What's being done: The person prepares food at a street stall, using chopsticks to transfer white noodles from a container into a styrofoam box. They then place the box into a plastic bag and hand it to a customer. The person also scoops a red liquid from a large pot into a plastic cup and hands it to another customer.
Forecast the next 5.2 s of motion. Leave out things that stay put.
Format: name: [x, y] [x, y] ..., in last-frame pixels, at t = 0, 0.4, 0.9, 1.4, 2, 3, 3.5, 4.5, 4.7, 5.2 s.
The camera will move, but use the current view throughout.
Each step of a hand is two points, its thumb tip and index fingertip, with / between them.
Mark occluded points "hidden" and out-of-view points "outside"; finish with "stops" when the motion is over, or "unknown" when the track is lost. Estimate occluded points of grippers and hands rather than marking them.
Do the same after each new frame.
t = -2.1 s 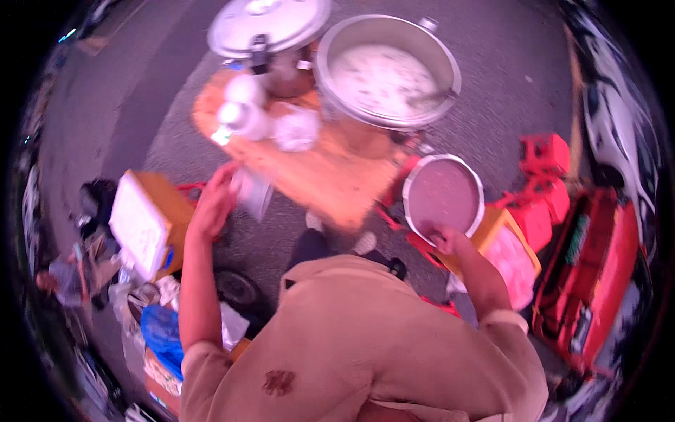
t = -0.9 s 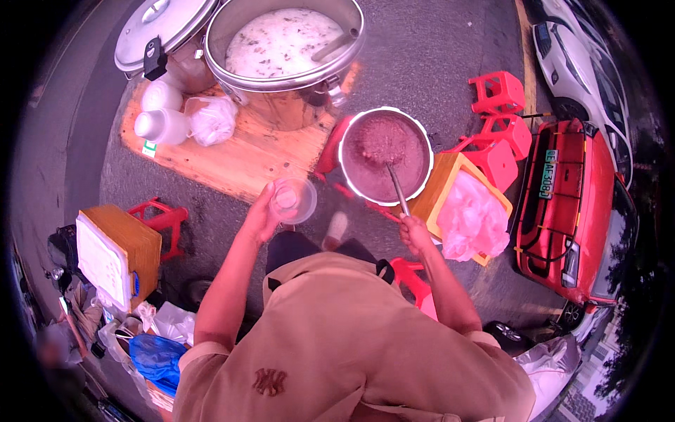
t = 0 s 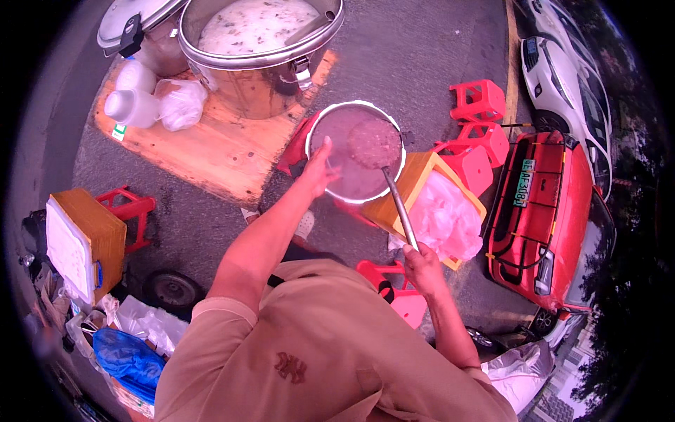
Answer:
clear plastic cup: [340, 160] [346, 159] [342, 161] [326, 159] [269, 166] [219, 173] [206, 156] [194, 148] stops
long-handled metal ladle: [388, 178] [396, 177] [389, 180] [392, 178] [365, 187] hidden hidden hidden hidden hidden
clear plastic cup lid: hidden hidden hidden hidden hidden hidden hidden [117, 75] [120, 86] [86, 101]
left hand: [327, 139]/[328, 147] [322, 139]/[341, 146] [319, 140]/[342, 148] [300, 137]/[329, 143] [232, 158]/[265, 150] [192, 157]/[221, 149] [117, 107]/[118, 112] [120, 86]/[118, 89] [123, 98]/[124, 97] [101, 101]/[99, 94]
right hand: [406, 247]/[404, 252] [405, 250]/[408, 254] [401, 255]/[405, 260] [399, 229]/[405, 234] [374, 203]/[385, 198] [213, 188]/[195, 149] [198, 167]/[188, 132] [182, 142]/[184, 119] [163, 115]/[167, 106] [109, 61]/[109, 70]

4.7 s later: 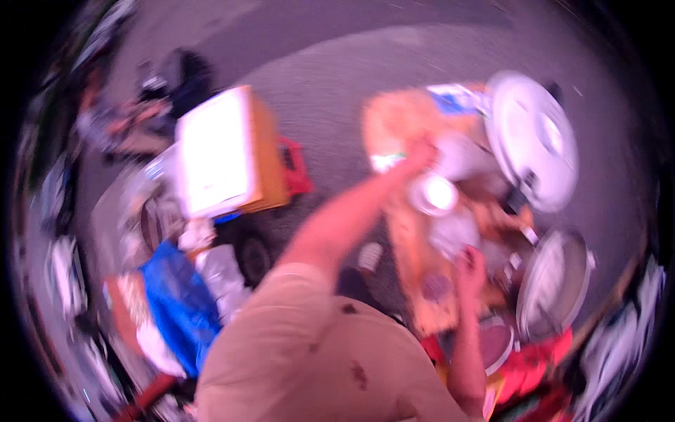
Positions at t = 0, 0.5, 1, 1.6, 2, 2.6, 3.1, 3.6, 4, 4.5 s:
clear plastic cup lid: [451, 155] [448, 159] [456, 156] [462, 284] [444, 288] stops
left hand: [434, 153]/[433, 151] [444, 165]/[449, 157] [438, 169]/[437, 162] [450, 157]/[444, 143] [403, 188]/[404, 187] [427, 272]/[426, 273] [424, 288]/[423, 288] [412, 293]/[410, 290] [285, 284]/[288, 282] [247, 279]/[248, 277]
right hand: [461, 256]/[466, 248] [490, 159]/[480, 163] [482, 172]/[481, 172] [472, 292]/[476, 283] [457, 291]/[461, 282] [453, 289]/[454, 279] [441, 295]/[440, 296] [429, 305]/[428, 306] [417, 321]/[416, 321] [361, 297]/[362, 298]

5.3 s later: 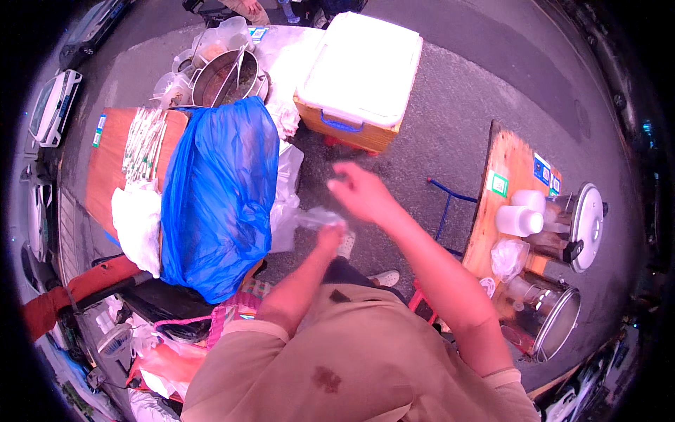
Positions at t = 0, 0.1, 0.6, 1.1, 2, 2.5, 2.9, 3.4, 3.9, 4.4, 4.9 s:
clear plastic cup: [486, 287] [486, 287] [486, 287] [486, 287] [486, 287] [486, 287] [486, 287] [479, 288] [495, 276] [494, 269] [491, 269]
clear plastic cup lid: [487, 286] [487, 286] [487, 286] [487, 286] [487, 286] [487, 286] [487, 286] [480, 287] [496, 276] [495, 269] [492, 269]
small clear plastic bag: [314, 219] [345, 220] [426, 235] [433, 264] [475, 288] [479, 294] [474, 281] [459, 243] [467, 261] [490, 267] [488, 265]
left hand: [341, 224]/[341, 229] [373, 234]/[371, 236] [407, 255]/[403, 250] [440, 247]/[439, 248] [485, 284]/[479, 281] [493, 277]/[493, 275] [469, 253]/[471, 253] [456, 219]/[456, 221] [469, 248]/[471, 249] [489, 257]/[491, 253] [481, 258]/[482, 253]
right hand: [332, 185]/[340, 163] [360, 214]/[369, 199] [435, 239]/[430, 235] [450, 266]/[447, 263] [482, 273]/[476, 270] [483, 289]/[492, 279] [489, 296]/[486, 288] [467, 296]/[488, 277] [482, 283]/[505, 265] [504, 264]/[511, 259] [509, 262]/[511, 262]

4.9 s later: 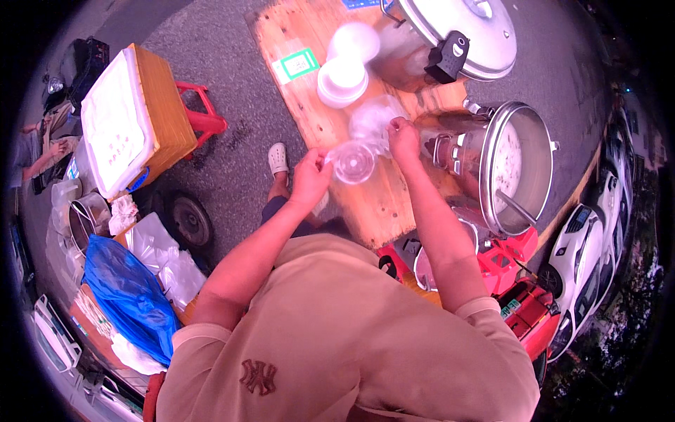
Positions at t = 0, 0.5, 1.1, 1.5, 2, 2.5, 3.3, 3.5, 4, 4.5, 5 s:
small clear plastic bag: [347, 161] [345, 161] [357, 163] [362, 164] [358, 164] [369, 165] [354, 168] [350, 167] stops
left hand: [329, 163]/[327, 156] [332, 157]/[334, 154] [337, 172]/[340, 168] [359, 179]/[360, 164] [364, 170]/[366, 162] [375, 161]/[380, 154] [346, 163]/[347, 157] [320, 155]/[319, 148] [317, 152]/[316, 148] [323, 151]/[322, 146] [312, 153]/[309, 148]
right hand: [390, 126]/[395, 123] [361, 168]/[358, 159] [385, 166]/[384, 164] [381, 173]/[383, 170] [362, 175]/[357, 163] [359, 171]/[354, 169] [363, 178]/[368, 178] [372, 178]/[376, 183] [377, 179]/[380, 185] [379, 166]/[378, 168] [380, 170]/[380, 173]

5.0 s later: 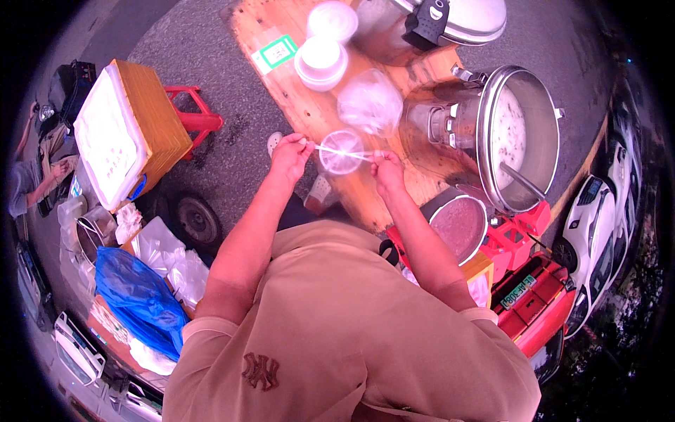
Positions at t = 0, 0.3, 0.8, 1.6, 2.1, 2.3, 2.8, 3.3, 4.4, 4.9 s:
clear plastic cup: [341, 152] [342, 152] [236, 165] [87, 206] [74, 181] [75, 172] [62, 179] [51, 209] hidden hidden
clear plastic cup lid: [341, 151] [342, 151] [235, 164] [85, 206] [72, 181] [73, 172] [61, 179] [50, 210] hidden hidden
small clear plastic bag: [341, 153] [342, 152] [346, 150] [86, 206] [73, 181] [74, 172] [62, 179] [51, 210] hidden hidden
left hand: [303, 140]/[300, 135] [305, 139]/[302, 135] [340, 148]/[350, 138] [94, 213]/[100, 200] [116, 267]/[119, 259] [118, 272]/[121, 266] [111, 267]/[113, 260] [109, 264]/[112, 256] [120, 253]/[124, 245] [125, 255]/[130, 246]
right hand: [376, 150]/[377, 153] [381, 151]/[380, 151] [345, 153]/[346, 139] [87, 187]/[89, 185] [66, 176]/[67, 175] [65, 169]/[66, 168] [53, 174]/[54, 173] [93, 186]/[96, 185] [132, 160]/[119, 144] [130, 164]/[119, 146]

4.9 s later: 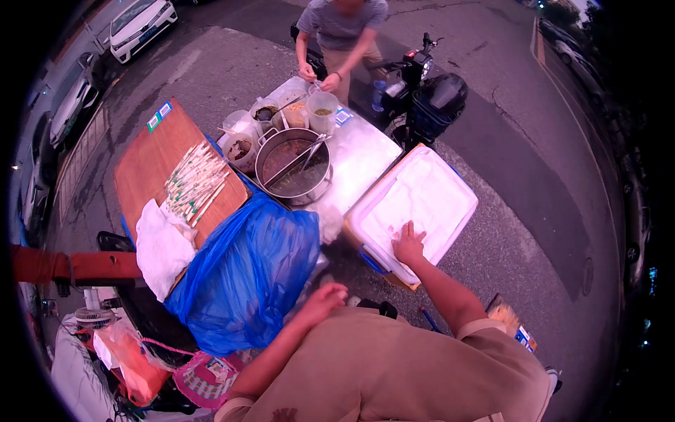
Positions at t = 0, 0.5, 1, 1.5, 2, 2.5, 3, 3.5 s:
left hand: [343, 293]/[346, 291] [349, 319]/[350, 316] [321, 332]/[325, 326] [283, 354]/[288, 351] [277, 359]/[282, 356] [210, 367]/[214, 364] [210, 354]/[214, 354] [234, 342]/[236, 341]
right hand: [393, 243]/[408, 224] [393, 251]/[398, 238] [355, 308]/[356, 300] [345, 336]/[350, 334] [345, 352]/[347, 352] [341, 358]/[341, 360] [349, 384]/[349, 387] [322, 400]/[321, 400]

